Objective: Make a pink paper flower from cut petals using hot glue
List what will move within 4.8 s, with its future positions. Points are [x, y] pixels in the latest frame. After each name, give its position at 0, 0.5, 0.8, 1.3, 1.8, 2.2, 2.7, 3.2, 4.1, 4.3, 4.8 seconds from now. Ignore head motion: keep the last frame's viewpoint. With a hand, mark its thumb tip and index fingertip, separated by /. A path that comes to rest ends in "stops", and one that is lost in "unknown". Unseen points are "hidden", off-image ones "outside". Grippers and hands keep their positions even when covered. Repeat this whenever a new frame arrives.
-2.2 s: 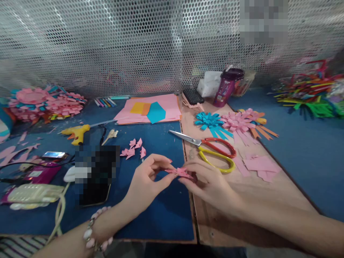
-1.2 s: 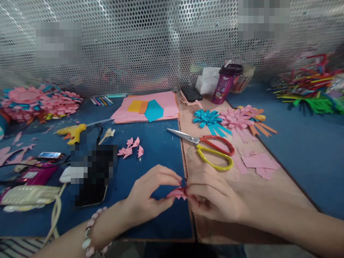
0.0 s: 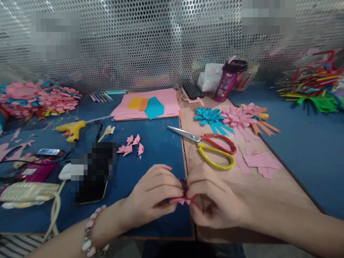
right hand: [191, 197]/[188, 199] [192, 200]/[188, 202] [192, 199]/[189, 202] [190, 202]/[190, 201] [192, 214]/[188, 201] [200, 204]/[197, 194] [199, 198]/[196, 197] [198, 196]/[196, 197] [197, 196]/[196, 197] [197, 196]/[196, 195] [199, 193]/[198, 195]

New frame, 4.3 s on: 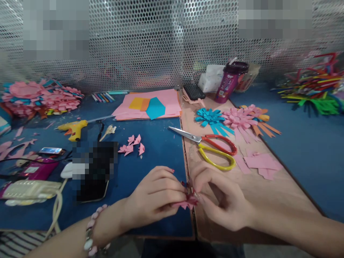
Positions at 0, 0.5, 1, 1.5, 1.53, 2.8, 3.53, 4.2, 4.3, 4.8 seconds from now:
pink paper flower in progress: [188, 203] [189, 202] [189, 202] [189, 204] [189, 204] [190, 209] stops
left hand: [184, 204]/[188, 201] [184, 204]/[190, 202] [184, 204]/[188, 201] [185, 206]/[188, 202] [185, 206]/[188, 202] [187, 213]/[189, 207] [186, 216]/[190, 209] [185, 215]/[189, 208] stops

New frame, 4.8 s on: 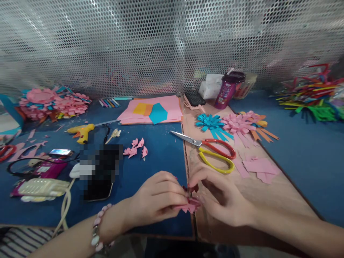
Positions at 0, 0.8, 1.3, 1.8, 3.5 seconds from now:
pink paper flower in progress: [190, 206] [189, 204] [188, 203] [188, 201] [177, 171]
left hand: [185, 210]/[190, 204] [181, 205]/[186, 200] [180, 204]/[187, 200] [181, 199]/[185, 199] [173, 173]/[173, 172]
right hand: [199, 193]/[191, 190] [191, 196]/[180, 195] [189, 189]/[186, 198] [195, 176]/[195, 183] [223, 145]/[223, 141]

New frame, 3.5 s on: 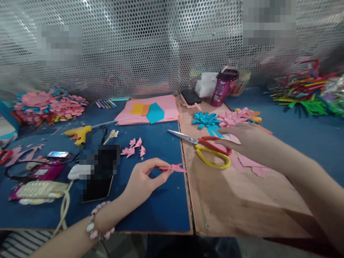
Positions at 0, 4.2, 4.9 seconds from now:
pink paper flower in progress: [174, 168] [190, 142] [168, 141]
yellow hot glue gun: [80, 133] hidden [222, 144]
left hand: [170, 170]/[170, 169] [190, 150]/[188, 151] [171, 143]/[170, 146]

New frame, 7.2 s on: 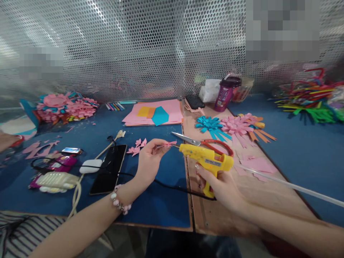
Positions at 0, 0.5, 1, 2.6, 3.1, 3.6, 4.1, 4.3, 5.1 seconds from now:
pink paper flower in progress: [170, 144] [171, 143] [173, 143] [144, 126] [97, 111] [105, 113] [114, 120] [119, 121] [163, 139]
yellow hot glue gun: [209, 159] [209, 160] [208, 164] [149, 103] [119, 118] [92, 133] stops
folded pink paper petal: [138, 143] [138, 143] [138, 143] [138, 143] [138, 143] [138, 143] [138, 143] [139, 143] [176, 145]
left hand: [170, 146]/[167, 143] [169, 145]/[167, 144] [170, 147]/[170, 146] [146, 132]/[142, 132] [103, 115]/[103, 119] [109, 115]/[110, 121] [120, 119]/[116, 125] [123, 121]/[120, 125] [164, 141]/[160, 143]
right hand: [195, 164]/[201, 178] [196, 166]/[200, 176] [195, 169]/[194, 176] [144, 113]/[147, 121] unknown

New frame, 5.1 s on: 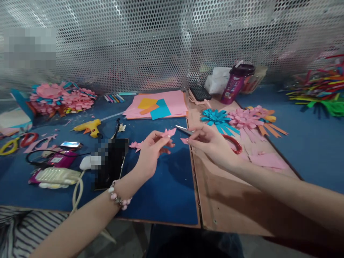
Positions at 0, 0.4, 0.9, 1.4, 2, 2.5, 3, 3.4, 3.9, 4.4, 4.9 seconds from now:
pink paper flower in progress: [169, 133] [180, 141] [184, 144] [184, 145] [183, 145] [182, 144] [184, 146] [184, 147] [186, 151] [189, 152] [192, 160]
folded pink paper petal: [185, 141] [197, 139] [200, 140] [197, 142] [195, 142] [197, 141] hidden hidden hidden hidden hidden
left hand: [170, 136]/[166, 138] [180, 144]/[176, 146] [183, 148]/[180, 149] [182, 148]/[179, 148] [184, 148]/[181, 149] [182, 147]/[180, 146] [183, 147]/[181, 147] [183, 149]/[181, 148] [185, 154]/[184, 154] [186, 154]/[185, 153] [187, 159]/[190, 159]
right hand: [188, 140]/[189, 132] [196, 142]/[200, 131] [195, 143]/[200, 131] [192, 145]/[198, 133] [192, 145]/[197, 134] [191, 146]/[193, 137] [187, 150]/[186, 153] [187, 150]/[186, 152] [191, 153]/[192, 155] [195, 155]/[195, 155] [193, 164]/[193, 155]

